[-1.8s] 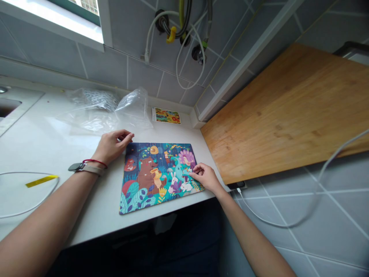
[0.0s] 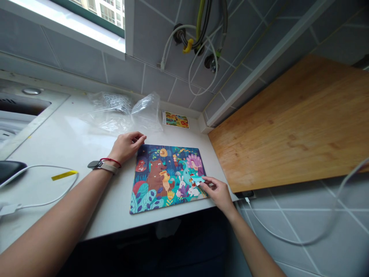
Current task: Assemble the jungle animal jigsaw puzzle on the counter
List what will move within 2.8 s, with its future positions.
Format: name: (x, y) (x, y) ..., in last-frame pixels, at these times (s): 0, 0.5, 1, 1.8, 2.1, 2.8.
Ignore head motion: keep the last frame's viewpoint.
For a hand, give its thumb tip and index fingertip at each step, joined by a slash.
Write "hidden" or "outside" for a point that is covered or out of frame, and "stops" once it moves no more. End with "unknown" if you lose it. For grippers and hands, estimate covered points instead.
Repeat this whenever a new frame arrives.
left hand: (146, 137)/(144, 142) (146, 137)/(144, 142) (145, 137)/(143, 142) (144, 164)/(139, 152) (134, 209)/(128, 184) (141, 209)/(133, 194)
right hand: (200, 184)/(201, 179) (197, 184)/(197, 182) (193, 189)/(189, 181) (221, 183)/(215, 178) (211, 197)/(209, 190) (210, 193)/(207, 189)

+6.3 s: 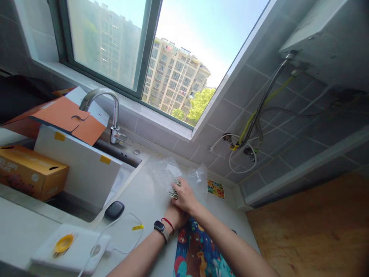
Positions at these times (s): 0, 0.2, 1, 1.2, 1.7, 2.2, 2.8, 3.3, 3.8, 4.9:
large stack of jigsaw pieces: (175, 192) (181, 199) outside outside (253, 226) (249, 222) (253, 225) (253, 227) stops
left hand: (188, 208)/(192, 198) (189, 208)/(192, 199) (188, 206)/(190, 202) (188, 210)/(189, 206) (188, 215)/(185, 210) (187, 213)/(183, 209) (198, 219)/(196, 210) (249, 239)/(256, 217) (251, 231)/(253, 224) (216, 214)/(220, 201)
right hand: (174, 199)/(170, 185) (180, 212)/(175, 194) outside/(266, 273) (278, 276)/(268, 265) (250, 216)/(247, 219) (251, 217)/(251, 215) (270, 233)/(255, 221) stops

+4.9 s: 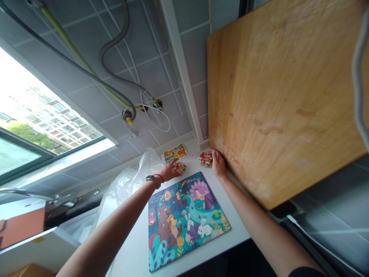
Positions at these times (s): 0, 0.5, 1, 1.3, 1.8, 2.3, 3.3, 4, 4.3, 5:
left hand: (180, 174)/(179, 160) (175, 173)/(178, 159) (176, 173)/(181, 162) (175, 171)/(180, 163) (174, 171)/(181, 163) (172, 171)/(180, 162) (177, 174)/(182, 163) (177, 173)/(182, 162) (182, 166)/(182, 161) (170, 181)/(167, 167)

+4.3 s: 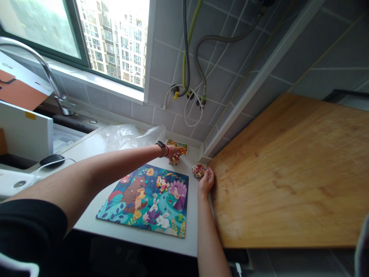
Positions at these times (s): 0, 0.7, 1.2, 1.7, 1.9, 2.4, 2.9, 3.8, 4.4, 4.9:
red and yellow jigsaw piece: (163, 183) (163, 183) (163, 183) (164, 182) (169, 179) (168, 183) stops
orange, white and blue jigsaw piece: hidden (168, 153) (147, 193) stops
left hand: (178, 161)/(180, 157) (166, 163)/(170, 151) (148, 186)/(150, 176) (164, 164)/(166, 165) (165, 165)/(167, 167) (157, 168)/(160, 169) stops
right hand: (209, 169)/(208, 167) (212, 170)/(207, 167) (198, 169)/(198, 163) (162, 186)/(161, 177) (168, 181)/(170, 173) (173, 161)/(175, 159) (173, 165)/(172, 154) (178, 163)/(179, 152) (182, 165)/(181, 154) (177, 166)/(175, 158)

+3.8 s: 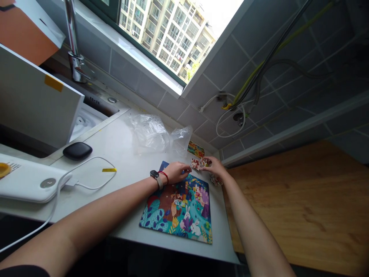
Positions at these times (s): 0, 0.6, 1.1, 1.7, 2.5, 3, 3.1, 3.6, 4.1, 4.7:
small stack of jigsaw pieces: (195, 165) (195, 165) (195, 165) (195, 165) (195, 165) (195, 165) (195, 165) (196, 165) (197, 164) (203, 166)
left hand: (188, 172)/(190, 173) (187, 172)/(190, 173) (187, 172)/(190, 173) (187, 172)/(190, 173) (186, 171)/(190, 172) (186, 171)/(190, 172) (186, 171)/(190, 172) (187, 166)/(189, 168) stops
right hand: (201, 169)/(202, 158) (203, 171)/(201, 159) (198, 172)/(195, 162) (194, 170)/(192, 162) (201, 168)/(199, 159) (203, 168)/(200, 159) (203, 168)/(201, 159) (194, 164)/(198, 164) (195, 168)/(198, 164) (205, 172)/(205, 168)

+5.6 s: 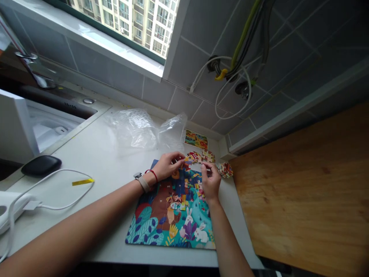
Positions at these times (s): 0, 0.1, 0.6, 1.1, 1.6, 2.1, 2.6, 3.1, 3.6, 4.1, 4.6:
orange and purple jigsaw piece: (187, 164) (188, 163) (179, 179) stops
red and white jigsaw piece: (194, 157) (194, 157) (194, 157) (194, 157) (194, 157) (193, 156) (180, 169) stops
left hand: (184, 161)/(184, 160) (184, 162)/(185, 162) (184, 172)/(174, 176) (183, 169)/(176, 171) (178, 179)/(179, 177) (172, 189)/(176, 178) (172, 188)/(175, 180) stops
right hand: (204, 165)/(201, 163) (207, 165)/(204, 164) (210, 165)/(205, 163) (208, 166)/(204, 165) (206, 166)/(203, 164) (193, 161)/(194, 153) (182, 178)/(178, 174) stops

